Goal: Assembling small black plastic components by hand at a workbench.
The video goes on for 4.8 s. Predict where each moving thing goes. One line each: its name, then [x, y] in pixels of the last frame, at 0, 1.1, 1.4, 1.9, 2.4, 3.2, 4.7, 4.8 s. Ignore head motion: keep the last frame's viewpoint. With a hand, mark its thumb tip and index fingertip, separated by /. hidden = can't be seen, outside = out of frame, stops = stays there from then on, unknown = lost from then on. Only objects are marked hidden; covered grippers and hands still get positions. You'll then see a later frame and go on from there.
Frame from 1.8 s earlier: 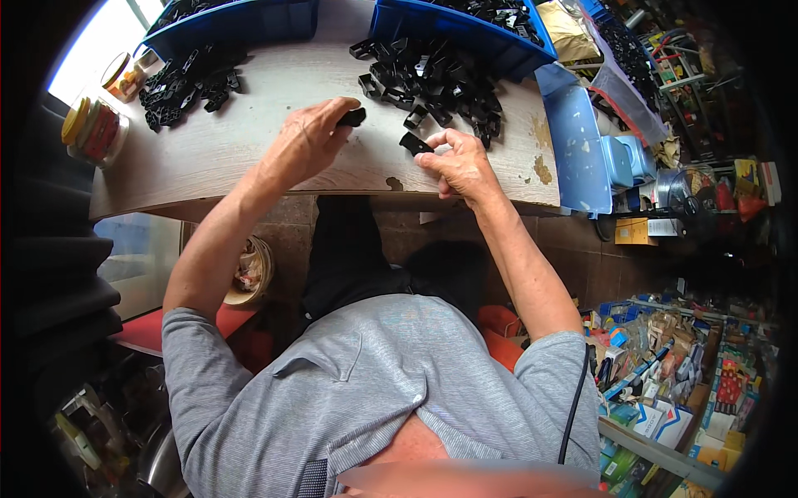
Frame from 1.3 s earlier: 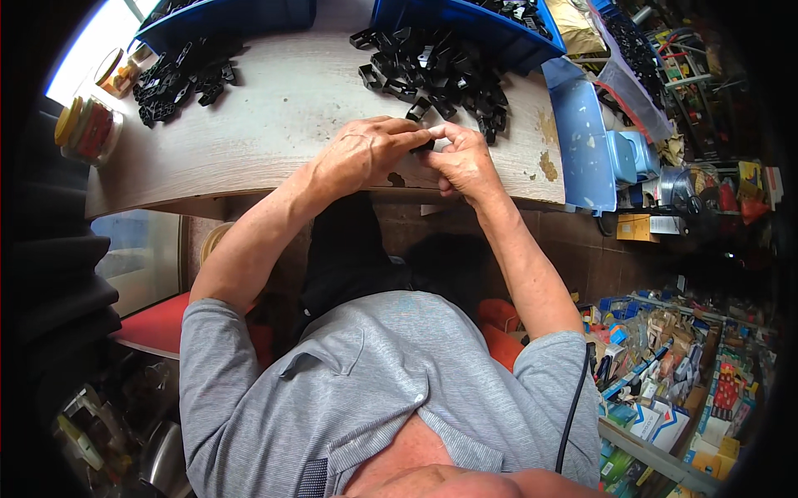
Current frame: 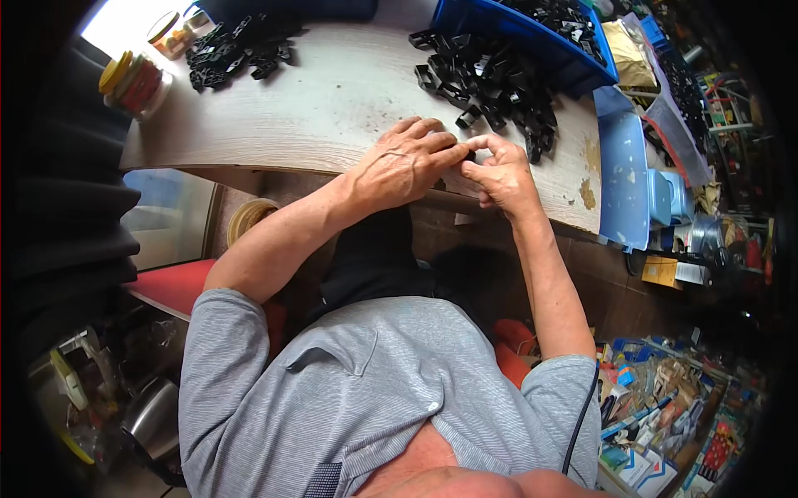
black plastic lever insert: hidden [342, 87] [370, 94] [388, 112] [406, 105] hidden hidden hidden
black plastic clip housing: [468, 117] [468, 117] [472, 114] [469, 113] [467, 113] [468, 140] hidden hidden
black plastic lever insert: [264, 70] [264, 70] [264, 70] [264, 70] [264, 70] [264, 70] [380, 99] [384, 101]
left hand: [437, 166]/[468, 142] [350, 91]/[347, 71] [381, 108]/[381, 94] [376, 121]/[383, 98] [403, 117]/[408, 95] [443, 139]/[473, 127] [355, 108]/[368, 84] [369, 113]/[379, 88]
right hand: [459, 163]/[463, 151] [486, 123]/[497, 137] [458, 119]/[477, 133] [458, 111]/[475, 125] [461, 125]/[471, 130] [454, 147]/[457, 136] [499, 124]/[508, 119] [458, 113]/[473, 106]

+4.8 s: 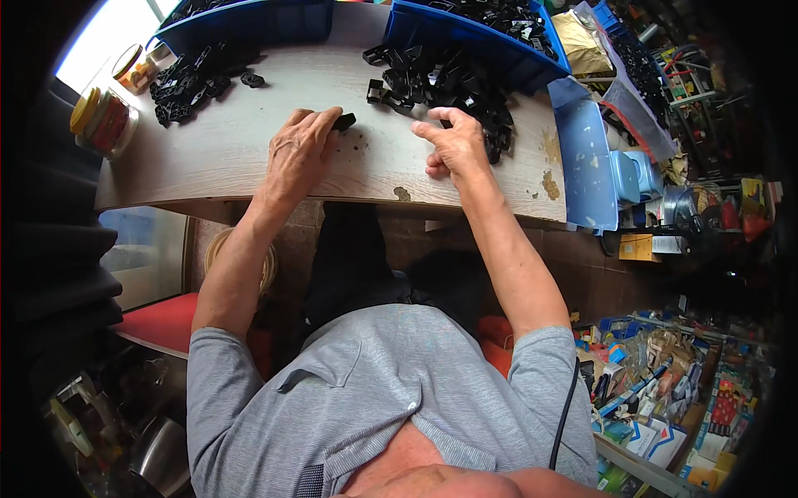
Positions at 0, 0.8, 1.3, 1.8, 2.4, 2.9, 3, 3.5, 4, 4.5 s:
black plastic lever insert: [343, 122] [377, 127] hidden hidden hidden hidden hidden hidden hidden hidden
black plastic clip housing: [433, 121] [399, 141] [417, 150] [422, 149] hidden hidden hidden hidden hidden hidden
black plastic lever insert: hidden hidden hidden hidden hidden hidden [306, 88] [316, 95] [338, 106] hidden
black plastic clip housing: hidden [395, 102] [395, 102] [395, 102] [395, 102] [395, 102] [395, 102] [387, 109] [384, 114] [393, 127]
left hand: [330, 134]/[337, 109] [364, 134]/[375, 115] [396, 147]/[418, 135] [394, 165]/[420, 137] [320, 73]/[340, 49] [288, 98]/[297, 76] [299, 97]/[306, 77] [310, 99]/[302, 99] [328, 114]/[334, 95] [379, 126]/[397, 117]
right hand: [415, 124]/[430, 116] [406, 150]/[410, 141] [408, 153]/[411, 144] [413, 158]/[410, 146] [480, 142]/[485, 136] [502, 128]/[508, 124] [462, 125]/[469, 114] [399, 115]/[399, 99] [391, 125]/[400, 116] [396, 141]/[394, 126]

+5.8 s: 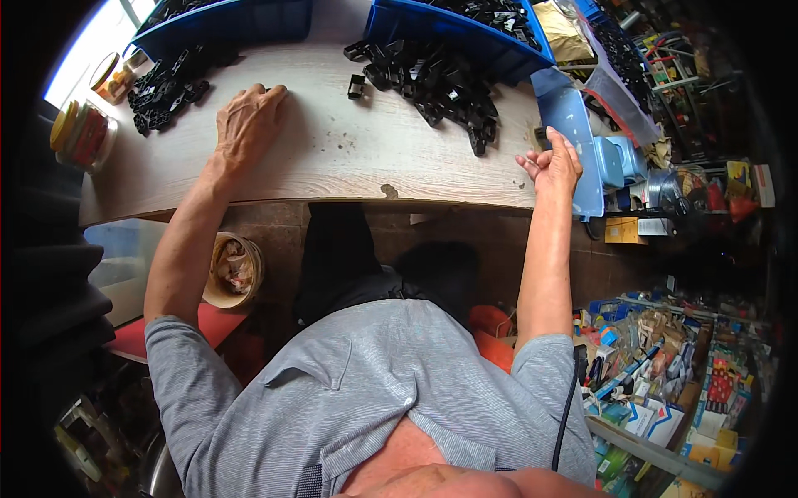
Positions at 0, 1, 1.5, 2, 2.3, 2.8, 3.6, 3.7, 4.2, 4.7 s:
black plastic lever insert: hidden [309, 98] [382, 114] hidden hidden hidden hidden hidden hidden hidden
black plastic clip housing: [430, 112] [427, 111] [397, 121] [402, 132] [404, 137] [394, 138] hidden hidden hidden hidden
black plastic lever insert: [196, 91] [196, 91] [196, 91] [196, 91] [196, 91] [196, 91] [264, 99] [282, 103] [394, 128] [413, 125]
black plastic clip housing: [478, 143] [478, 143] [478, 143] [478, 143] [478, 143] [478, 143] [478, 143] [476, 136] [441, 142] [422, 141]
left hand: [278, 100]/[278, 89] [305, 102]/[304, 88] [377, 120]/[384, 109] [385, 135]/[400, 119] [384, 145]/[406, 125] [366, 139]/[377, 113] [260, 107]/[261, 89] [276, 111]/[275, 95] [390, 137]/[394, 115] [412, 130]/[412, 110]
right hand: [540, 126]/[541, 127] [425, 118]/[432, 120] [385, 133]/[385, 128] [385, 144]/[388, 133] [391, 147]/[394, 139] [392, 150]/[395, 139] [484, 144]/[491, 148] [472, 143]/[481, 147] [448, 148]/[451, 157] [427, 137]/[426, 150]

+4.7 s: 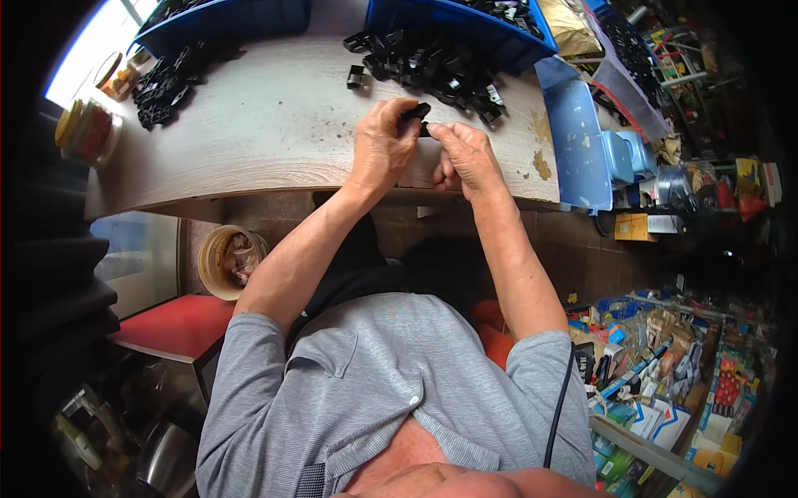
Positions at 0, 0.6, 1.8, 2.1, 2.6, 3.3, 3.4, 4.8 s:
black plastic lever insert: [415, 113] [383, 112] hidden hidden hidden hidden hidden hidden
black plastic clip housing: [425, 129] [404, 130] [425, 139] [422, 140] [522, 125] hidden hidden hidden
black plastic lever insert: hidden hidden hidden hidden hidden [194, 103] [198, 104] [412, 125]
black plastic clip housing: hidden hidden hidden hidden hidden [492, 117] [489, 116] [424, 129]
left hand: [416, 120]/[416, 101] [381, 118]/[382, 100] [400, 155]/[426, 130] [395, 157]/[422, 124] [187, 109]/[174, 105] [198, 112]/[196, 105] [200, 114]/[198, 106] [408, 127]/[422, 116]
right hand: [431, 127]/[431, 140] [417, 119]/[425, 140] [420, 149]/[416, 137] [414, 148]/[417, 137] [519, 129]/[523, 128] [491, 126]/[498, 110] [490, 125]/[497, 111] [420, 139]/[418, 127]

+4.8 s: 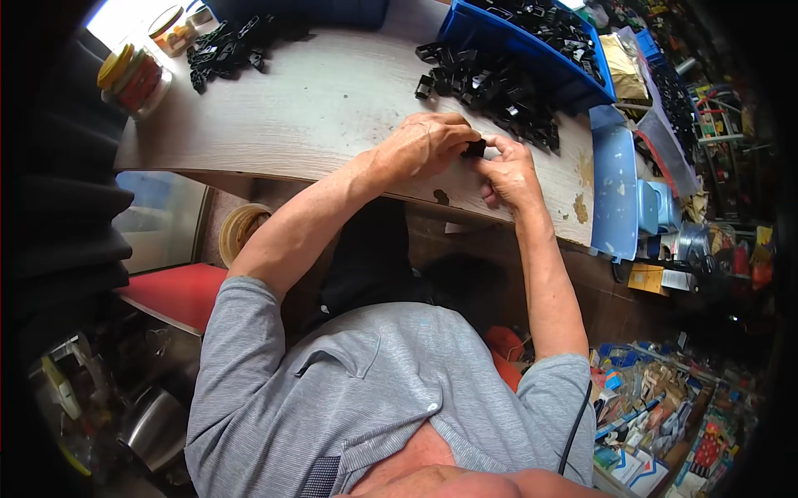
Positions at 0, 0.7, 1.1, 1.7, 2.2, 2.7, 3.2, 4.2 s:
black plastic lever insert: hidden hidden hidden [241, 76] [277, 84] [315, 92] [474, 155] hidden
black plastic clip housing: hidden hidden hidden hidden [535, 136] [516, 150] [482, 158] [482, 165]
left hand: [463, 145]/[478, 138] [451, 164]/[482, 140] [265, 72]/[254, 54] [250, 77]/[241, 73] [268, 96]/[268, 81] [305, 101]/[308, 83] [464, 155]/[478, 145] [451, 174]/[482, 154]
right hand: [471, 159]/[471, 147] [470, 161]/[470, 147] [487, 160]/[493, 150] [555, 153]/[565, 148] [527, 143]/[539, 135] [512, 159]/[522, 155] [470, 169]/[474, 155] [470, 171]/[472, 160]

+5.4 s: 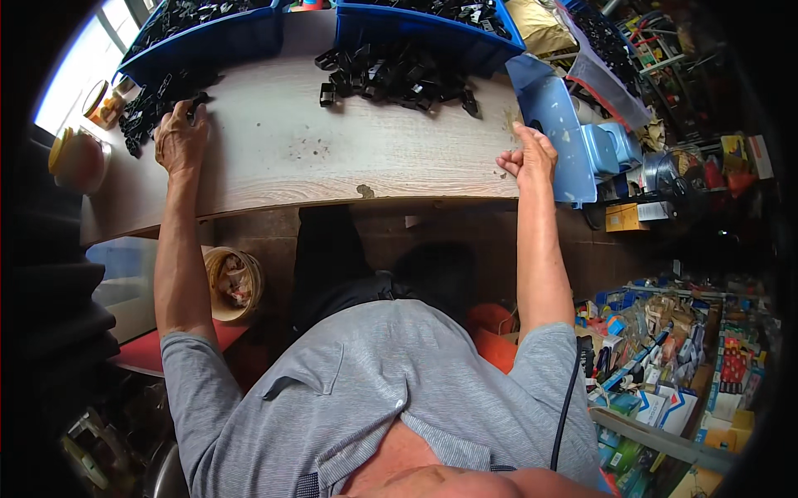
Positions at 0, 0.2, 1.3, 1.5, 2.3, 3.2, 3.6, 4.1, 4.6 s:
black plastic lever insert: [196, 105] [189, 120] [313, 129] [381, 131] hidden hidden hidden hidden hidden
black plastic clip housing: [470, 103] [470, 103] [439, 124] [414, 139] [417, 142] [423, 134] hidden hidden hidden
black plastic lever insert: hidden [213, 89] [213, 89] [213, 89] [213, 89] [213, 89] [225, 86] [246, 95] [265, 97]
left hand: [201, 106]/[189, 102] [195, 117]/[190, 110] [309, 139]/[311, 119] [369, 139]/[378, 121] [396, 153]/[418, 132] [260, 88]/[264, 66] [223, 86]/[220, 82] [242, 104]/[242, 92] [263, 107]/[265, 90]
right hand: [514, 121]/[517, 126] [473, 105]/[478, 113] [437, 135]/[447, 126] [416, 149]/[421, 139] [412, 154]/[411, 143] [426, 141]/[433, 138] [513, 124]/[515, 129] [341, 111]/[362, 114] [320, 104]/[336, 102]

